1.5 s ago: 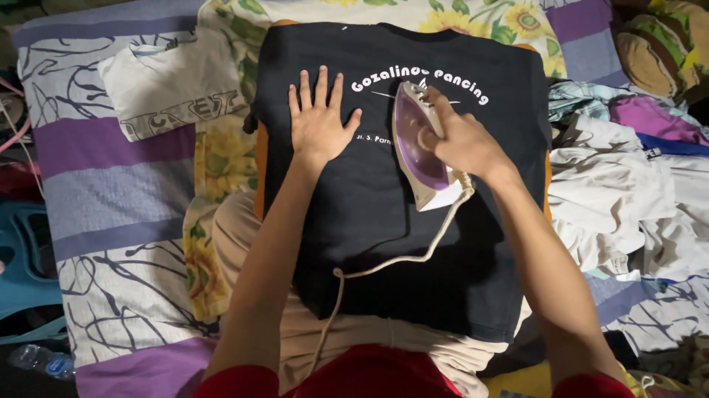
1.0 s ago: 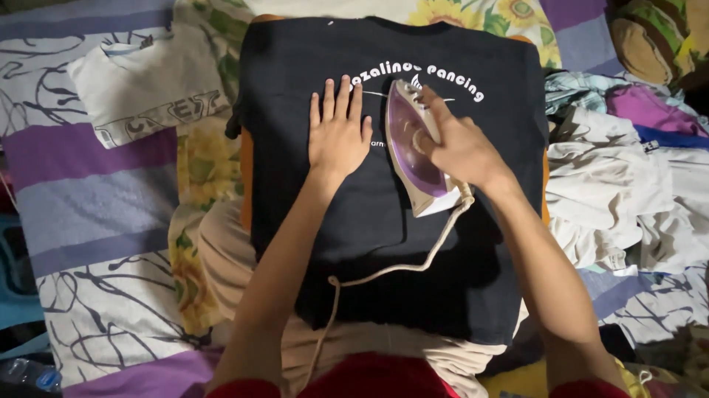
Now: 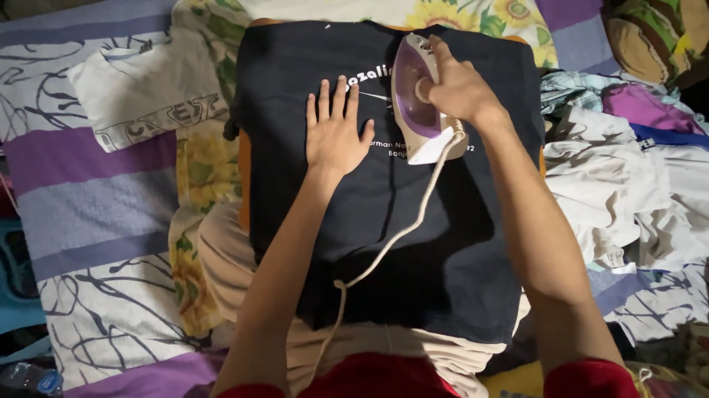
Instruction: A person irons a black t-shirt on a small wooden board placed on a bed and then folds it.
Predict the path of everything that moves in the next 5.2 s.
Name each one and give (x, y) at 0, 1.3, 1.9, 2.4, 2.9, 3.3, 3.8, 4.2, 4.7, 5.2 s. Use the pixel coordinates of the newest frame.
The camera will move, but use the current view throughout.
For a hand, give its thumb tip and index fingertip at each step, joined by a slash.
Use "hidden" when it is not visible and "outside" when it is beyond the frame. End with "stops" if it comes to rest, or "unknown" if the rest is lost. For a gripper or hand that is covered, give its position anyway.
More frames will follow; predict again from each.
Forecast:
white and purple clothes iron: (423, 99) (405, 214) (393, 128) (390, 126) (398, 173) (405, 209) (424, 191) (460, 174) (456, 203) (450, 154)
left hand: (371, 121)/(354, 84) (343, 101)/(341, 76) (338, 122)/(336, 97) (338, 123)/(335, 95) (336, 126)/(334, 98) (336, 125)/(334, 98) (357, 137)/(337, 97) (357, 135)/(336, 97) (360, 137)/(362, 97) (388, 147)/(374, 108)
right hand: (429, 86)/(431, 38) (411, 211)/(397, 159) (395, 113)/(387, 71) (391, 112)/(387, 59) (389, 167)/(390, 120) (403, 208)/(393, 157) (421, 192)/(418, 147) (464, 170)/(466, 125) (459, 206)/(428, 156) (449, 150)/(446, 105)

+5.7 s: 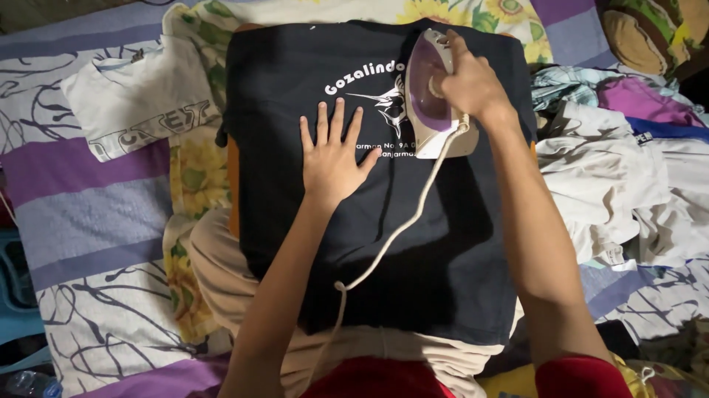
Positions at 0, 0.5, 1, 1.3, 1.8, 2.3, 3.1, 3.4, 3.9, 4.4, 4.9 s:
white and purple clothes iron: (436, 95) (438, 110) (438, 153) (441, 189) (450, 216) (452, 147) (459, 101) (460, 120) (468, 169) (476, 214) (474, 207)
left hand: (379, 147)/(359, 108) (379, 148)/(359, 107) (378, 151)/(358, 111) (378, 152)/(359, 111) (379, 151)/(369, 120) (399, 168)/(380, 120) (401, 164)/(380, 118) (401, 165)/(380, 118) (398, 169)/(380, 123) (398, 172)/(381, 124) (412, 179)/(401, 138)
right hand: (439, 74)/(449, 33) (440, 89)/(448, 47) (429, 142)/(443, 100) (440, 182)/(444, 138) (454, 214)/(457, 167) (452, 131)/(456, 91) (463, 81)/(474, 39) (465, 107)/(472, 58) (453, 162)/(464, 117) (476, 212)/(484, 161) (472, 206)/(478, 155)

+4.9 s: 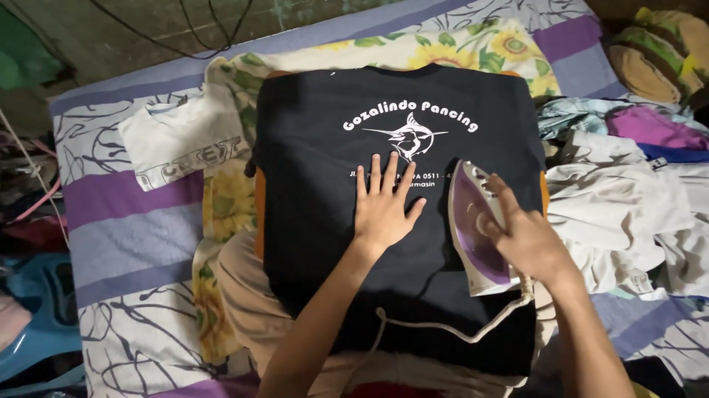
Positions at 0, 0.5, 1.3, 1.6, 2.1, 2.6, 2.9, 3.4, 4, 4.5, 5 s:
white and purple clothes iron: (483, 228) (483, 154) (484, 147) (487, 160) (502, 165) (495, 204) (501, 224) (515, 191) (521, 126) (519, 157) (521, 209)
right hand: (481, 226)/(485, 178) (481, 143)/(486, 103) (478, 140)/(494, 104) (472, 146)/(492, 110) (496, 151)/(509, 117) (495, 198)/(500, 156) (502, 221)/(508, 176) (513, 190)/(517, 148) (528, 113)/(536, 72) (507, 147)/(522, 108) (514, 200)/(519, 157)

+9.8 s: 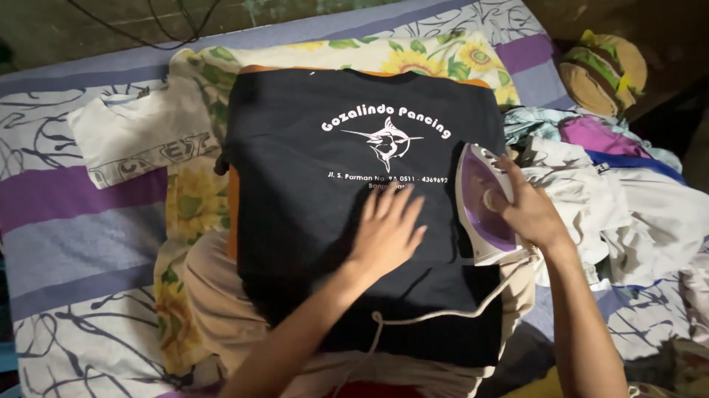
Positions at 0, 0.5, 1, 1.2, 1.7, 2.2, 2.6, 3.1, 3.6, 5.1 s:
white and purple clothes iron: (490, 205) (485, 183) (482, 140) (483, 141) (485, 156) (483, 184) (485, 220) (484, 220) (483, 177) (479, 153)
left hand: (421, 230)/(419, 200) (438, 228)/(432, 191) stops
right hand: (489, 196)/(496, 159) (478, 176)/(488, 141) (476, 125)/(491, 96) (472, 124)/(492, 94) (477, 142)/(491, 113) (475, 179)/(484, 141) (477, 218)/(486, 175) (483, 210)/(492, 174) (485, 165)/(492, 131) (481, 141)/(490, 107)

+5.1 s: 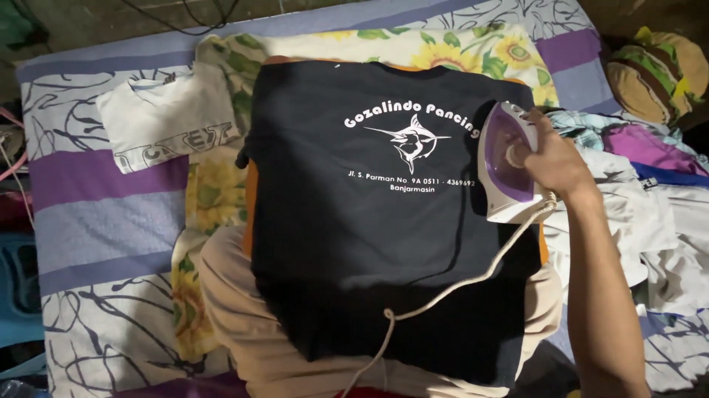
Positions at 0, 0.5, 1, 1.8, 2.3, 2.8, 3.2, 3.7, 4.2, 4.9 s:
white and purple clothes iron: (513, 161) (513, 162) (515, 163) (513, 163) (511, 189) (513, 233) (515, 180) (518, 148) (505, 196) (500, 149)
right hand: (517, 149)/(530, 111) (518, 148)/(533, 110) (518, 150)/(535, 110) (508, 144)/(525, 114) (505, 185)/(515, 141) (519, 233)/(521, 185) (512, 171)/(519, 131) (527, 134)/(541, 96) (498, 187)/(512, 149) (491, 133)/(507, 100)

